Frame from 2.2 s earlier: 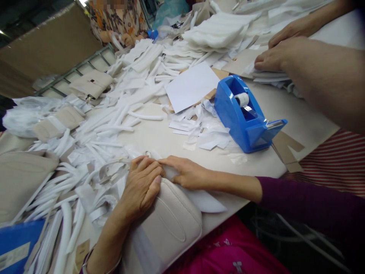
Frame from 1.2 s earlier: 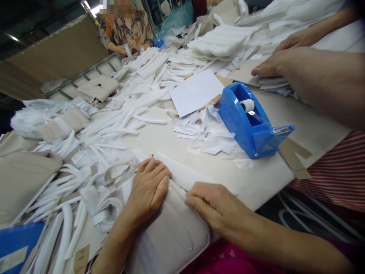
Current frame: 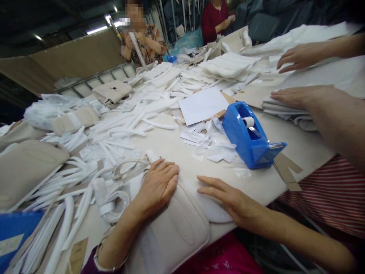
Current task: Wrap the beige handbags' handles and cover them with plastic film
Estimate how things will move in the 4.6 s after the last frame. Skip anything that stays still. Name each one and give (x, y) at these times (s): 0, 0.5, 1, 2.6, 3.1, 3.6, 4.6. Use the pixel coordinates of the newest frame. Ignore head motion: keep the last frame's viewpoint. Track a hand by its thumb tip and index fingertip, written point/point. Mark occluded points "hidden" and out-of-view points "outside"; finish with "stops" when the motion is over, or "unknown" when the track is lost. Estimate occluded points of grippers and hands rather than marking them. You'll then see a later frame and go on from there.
beige handbag with white band: (165, 227) (161, 237) (159, 237) (131, 203) (144, 213) (159, 225) (139, 263)
white foam sheet: (205, 202) (192, 193) hidden hidden hidden hidden hidden
left hand: (177, 177)/(181, 179) (177, 184)/(184, 182) (176, 183)/(182, 183) (146, 191)/(148, 170) unknown
right hand: (219, 200)/(195, 192) (200, 201)/(202, 203) (193, 194)/(189, 196) unknown

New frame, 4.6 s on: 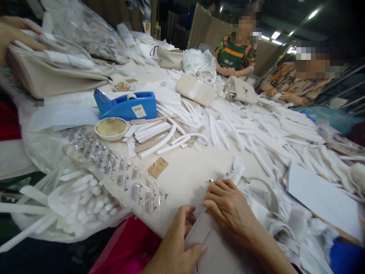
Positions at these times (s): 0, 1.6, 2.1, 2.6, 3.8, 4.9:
beige handbag with white band: (222, 247) hidden hidden (256, 218) outside outside
white foam sheet: hidden hidden hidden (236, 81) (180, 259) (200, 220)
left hand: (198, 252)/(200, 217) (217, 128)/(220, 126) (229, 111)/(228, 107) (237, 77)/(242, 77) (204, 220)/(215, 204) (195, 240)/(194, 230)

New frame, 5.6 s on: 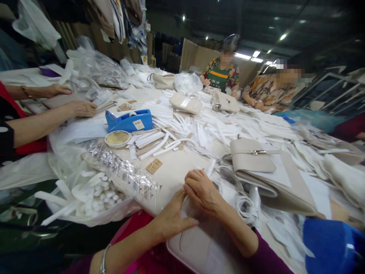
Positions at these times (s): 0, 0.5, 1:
beige handbag with white band: (208, 242) (217, 237) (199, 273)
right hand: (186, 181)/(187, 188) (271, 245)/(258, 230) (251, 262)/(229, 249)

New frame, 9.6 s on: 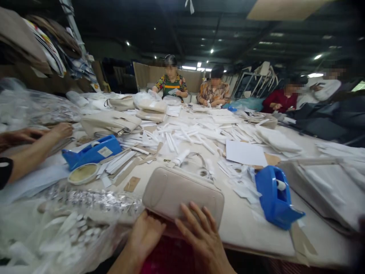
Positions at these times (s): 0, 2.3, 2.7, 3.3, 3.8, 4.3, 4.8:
small brown hang tag: hidden hidden hidden (147, 151) (156, 147) (170, 143) (179, 144)
left hand: (149, 204)/(155, 204) (140, 150)/(138, 148) unknown
right hand: (193, 236)/(178, 224) (198, 152)/(198, 153) (197, 150)/(197, 151) (154, 139)/(153, 132) (161, 135)/(160, 136) (173, 135)/(173, 135) (179, 137)/(176, 137)

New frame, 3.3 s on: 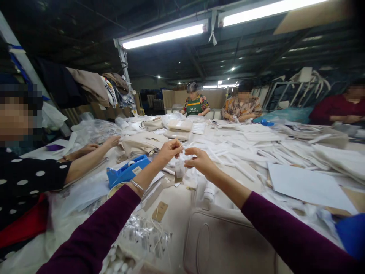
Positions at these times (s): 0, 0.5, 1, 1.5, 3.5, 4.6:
small brown hang tag: (179, 175) (189, 172) (205, 170) (217, 172) hidden (228, 170)
left hand: (185, 149)/(180, 150) (199, 148)/(194, 149) (210, 144)/(202, 147) (228, 143)/(217, 144) (232, 184)/(228, 184) (220, 171)/(219, 167)
right hand: (186, 163)/(185, 155) (194, 159)/(193, 160) (209, 160)/(208, 160) (217, 163)/(213, 163) (232, 178)/(230, 178) (231, 173)/(235, 176)

